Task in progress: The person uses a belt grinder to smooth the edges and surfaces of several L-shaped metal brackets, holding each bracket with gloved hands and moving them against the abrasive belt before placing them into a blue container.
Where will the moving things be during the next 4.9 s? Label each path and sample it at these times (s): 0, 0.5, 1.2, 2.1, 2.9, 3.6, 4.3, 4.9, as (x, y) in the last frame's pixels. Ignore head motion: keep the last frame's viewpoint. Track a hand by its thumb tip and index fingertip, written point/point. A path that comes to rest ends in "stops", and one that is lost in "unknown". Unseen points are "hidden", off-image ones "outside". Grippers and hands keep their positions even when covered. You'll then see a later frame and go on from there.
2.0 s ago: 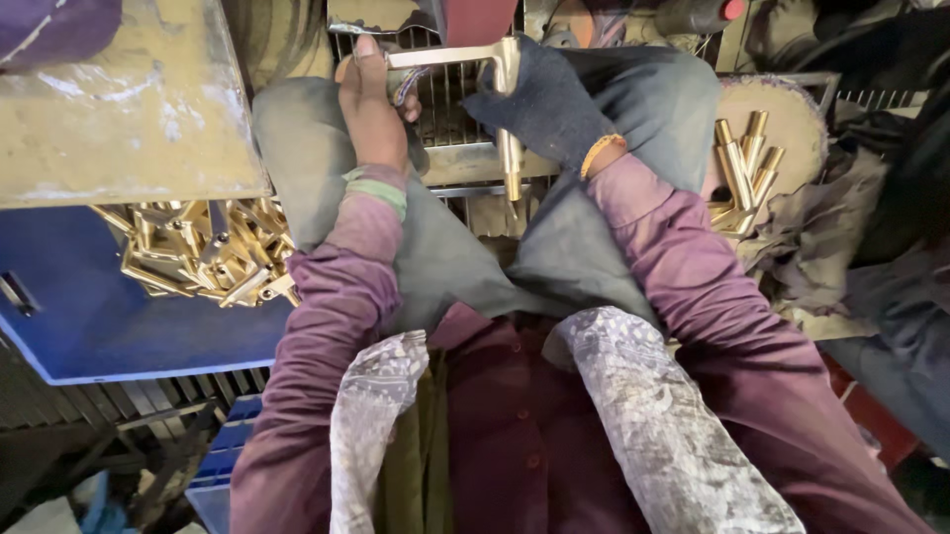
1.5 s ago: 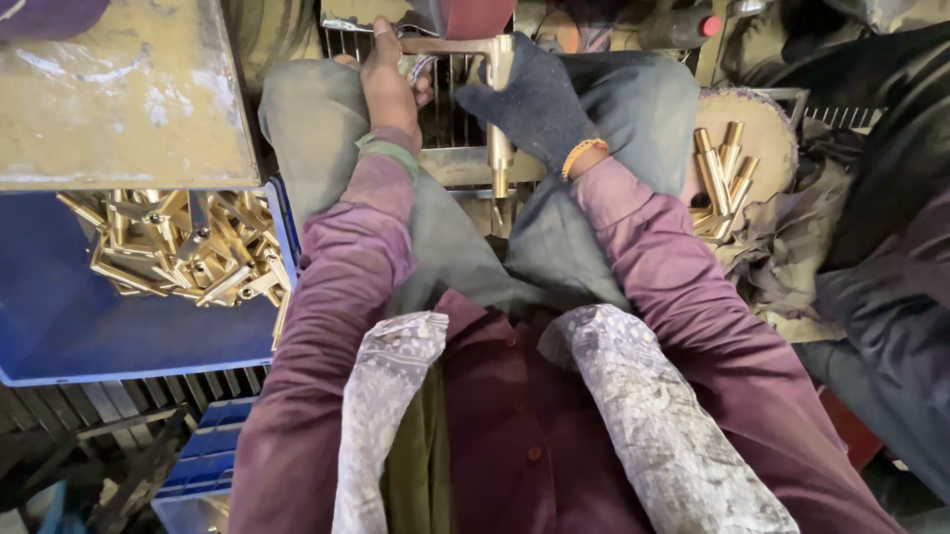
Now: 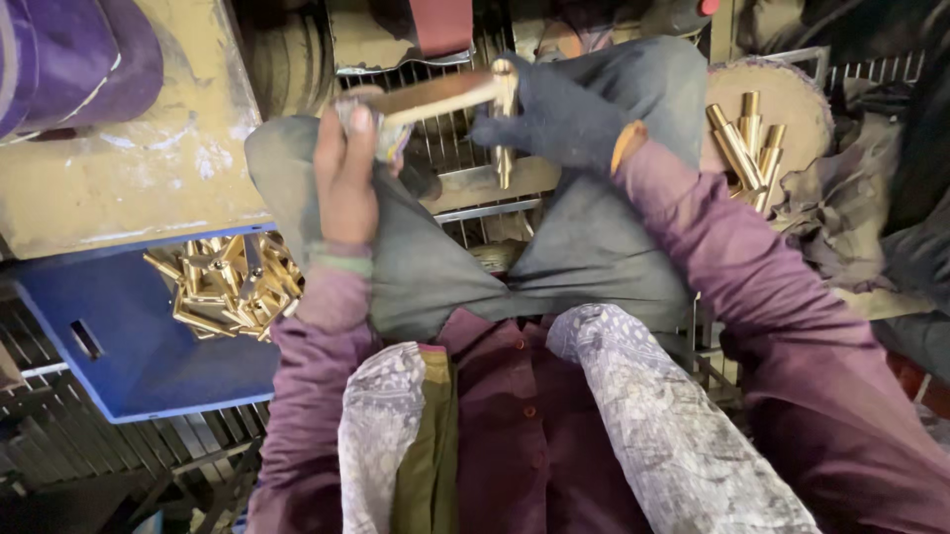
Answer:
L-shaped brass bracket: (453, 93) (440, 62) (438, 58) (456, 184) (512, 217) (512, 68) (466, 62) (472, 59)
small patterned cloth pad: (378, 128) (372, 92) (379, 88) (380, 160) (417, 189) (451, 103) (412, 101) (419, 99)
left hand: (356, 115)/(375, 101) (343, 68)/(369, 72) (349, 56)/(371, 73) (346, 133)/(385, 120) (430, 228)/(427, 170) (440, 92)/(457, 82) (399, 89)/(412, 83) (405, 84)/(416, 77)
right hand: (483, 137)/(491, 108) (459, 102)/(471, 87) (453, 92)/(464, 89) (469, 246)/(474, 198) (542, 259)/(535, 210) (519, 97)/(515, 90) (469, 82)/(470, 83) (477, 80)/(483, 82)

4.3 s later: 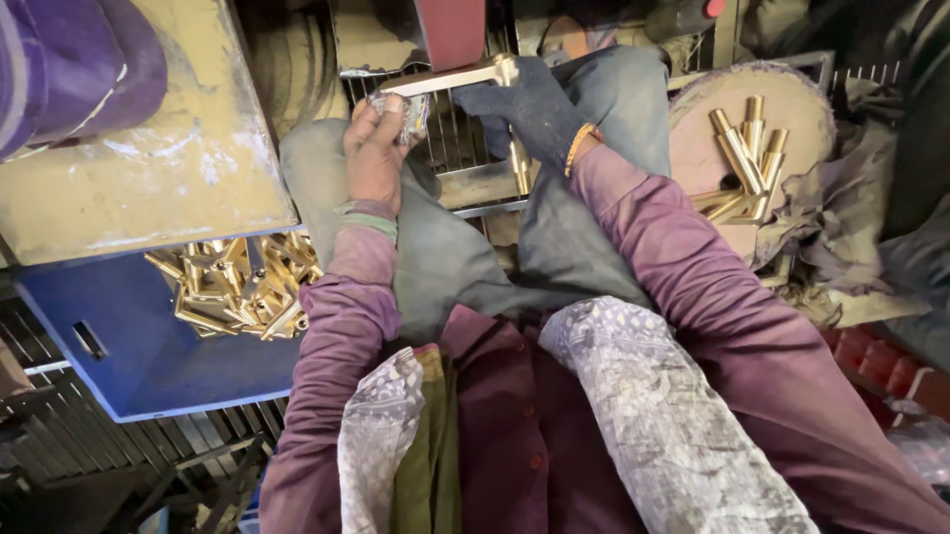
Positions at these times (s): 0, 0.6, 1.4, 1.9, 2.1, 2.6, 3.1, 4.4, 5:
L-shaped brass bracket: (462, 77) (467, 74) (448, 73) (478, 70) (470, 67) (459, 69) (511, 57) stops
small patterned cloth pad: (407, 114) (413, 112) (399, 113) (424, 105) (417, 107) (409, 107) (454, 91) stops
left hand: (393, 102)/(406, 96) (399, 97)/(410, 89) (382, 99)/(393, 95) (407, 90)/(414, 84) (400, 92)/(409, 88) (391, 91)/(402, 88) (437, 76)/(451, 71) stops
right hand: (465, 99)/(466, 100) (474, 98)/(479, 99) (454, 94)/(464, 99) (482, 87)/(491, 92) (476, 89)/(482, 90) (465, 87)/(469, 91) (510, 80)/(517, 81) stops

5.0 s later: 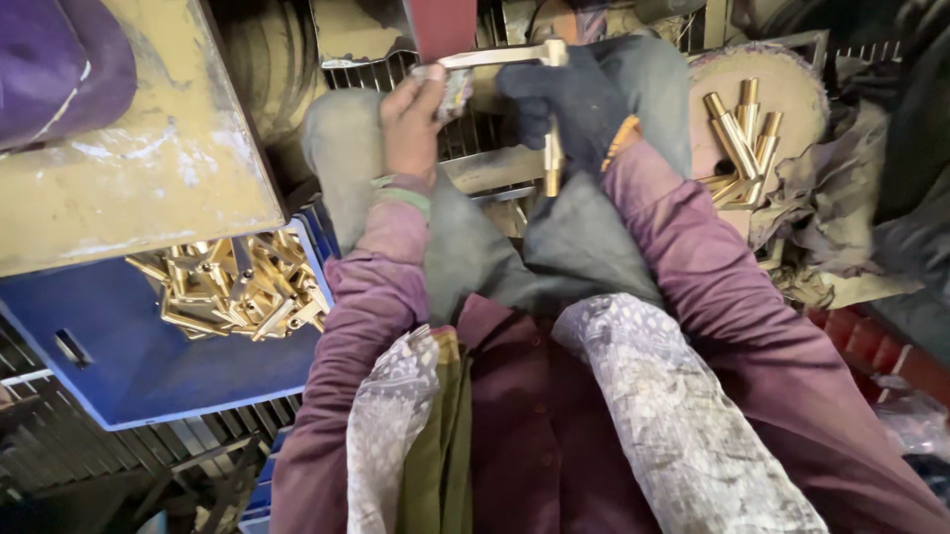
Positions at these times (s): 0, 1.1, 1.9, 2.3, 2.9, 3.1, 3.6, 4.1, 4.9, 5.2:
L-shaped brass bracket: (509, 55) (458, 63) (576, 208) (559, 251) (537, 128) (525, 77) (519, 61) (461, 62) (482, 63) (517, 65)
small patterned cloth pad: (451, 89) (407, 101) (464, 243) (457, 284) (465, 167) (461, 113) (459, 99) (404, 104) (429, 101) (465, 95)
left hand: (433, 72)/(448, 68) (390, 83)/(405, 80) (496, 268)/(485, 211) (482, 311)/(475, 256) (453, 167)/(467, 143) (446, 101)/(463, 94) (439, 89)/(454, 79) (381, 92)/(397, 84) (405, 86)/(421, 80) (443, 71)/(464, 64)
right hand: (511, 82)/(511, 77) (463, 88)/(470, 91) (594, 201)/(591, 165) (584, 229)/(569, 207) (551, 148)/(567, 112) (527, 103)/(540, 106) (525, 87)/(535, 86) (464, 83)/(474, 90) (485, 88)/(499, 92) (523, 89)/(530, 96)

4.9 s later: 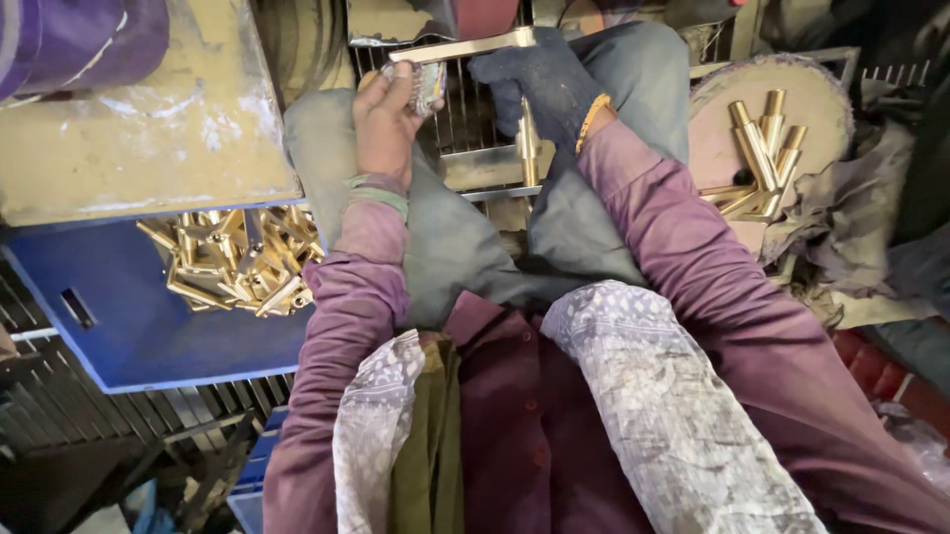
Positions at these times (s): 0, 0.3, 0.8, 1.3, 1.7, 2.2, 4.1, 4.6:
L-shaped brass bracket: (478, 46) (513, 49) (515, 252) (511, 253) (490, 263) (489, 190) (468, 77) (471, 69)
small patterned cloth pad: (423, 85) (459, 79) (480, 184) (449, 179) (428, 213) (438, 164) (420, 91) (427, 85)
left hand: (400, 68)/(416, 63) (439, 54)/(459, 48) (479, 194)/(504, 160) (441, 189)/(464, 160) (424, 213)/(445, 192) (428, 145)/(448, 131) (402, 75)/(413, 79) (407, 70)/(418, 71)
right hand: (481, 68)/(495, 74) (519, 69)/(525, 78) (477, 338)/(474, 282) (496, 342)/(484, 294) (515, 320)/(513, 286) (533, 233)/(544, 197) unknown

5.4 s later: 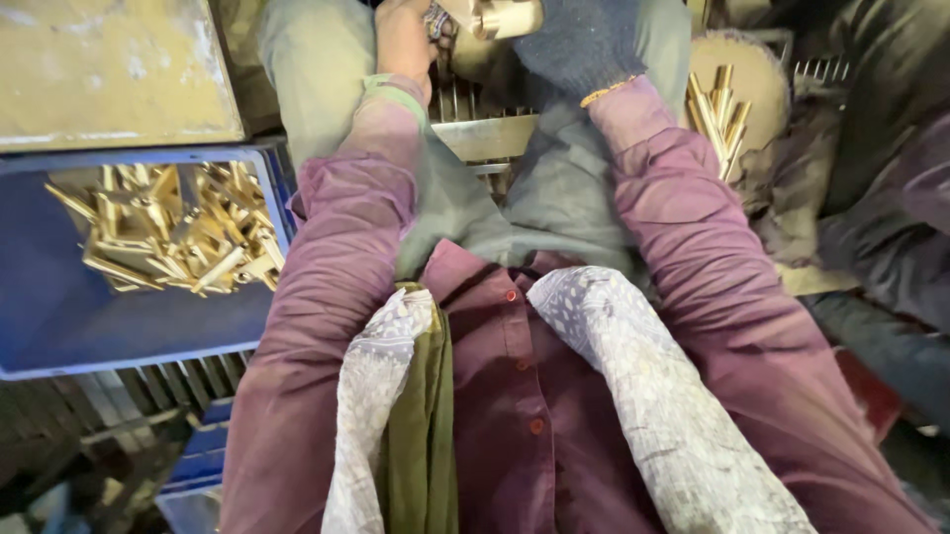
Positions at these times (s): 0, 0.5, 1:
L-shaped brass bracket: (475, 15) (506, 167) (255, 237)
small patterned cloth pad: (438, 21) (456, 103) (124, 210)
left hand: (434, 2)/(445, 4) (437, 120)/(453, 66) (161, 233)/(141, 194)
right hand: (518, 26)/(526, 13) (589, 159)/(577, 144) (436, 163)/(425, 120)

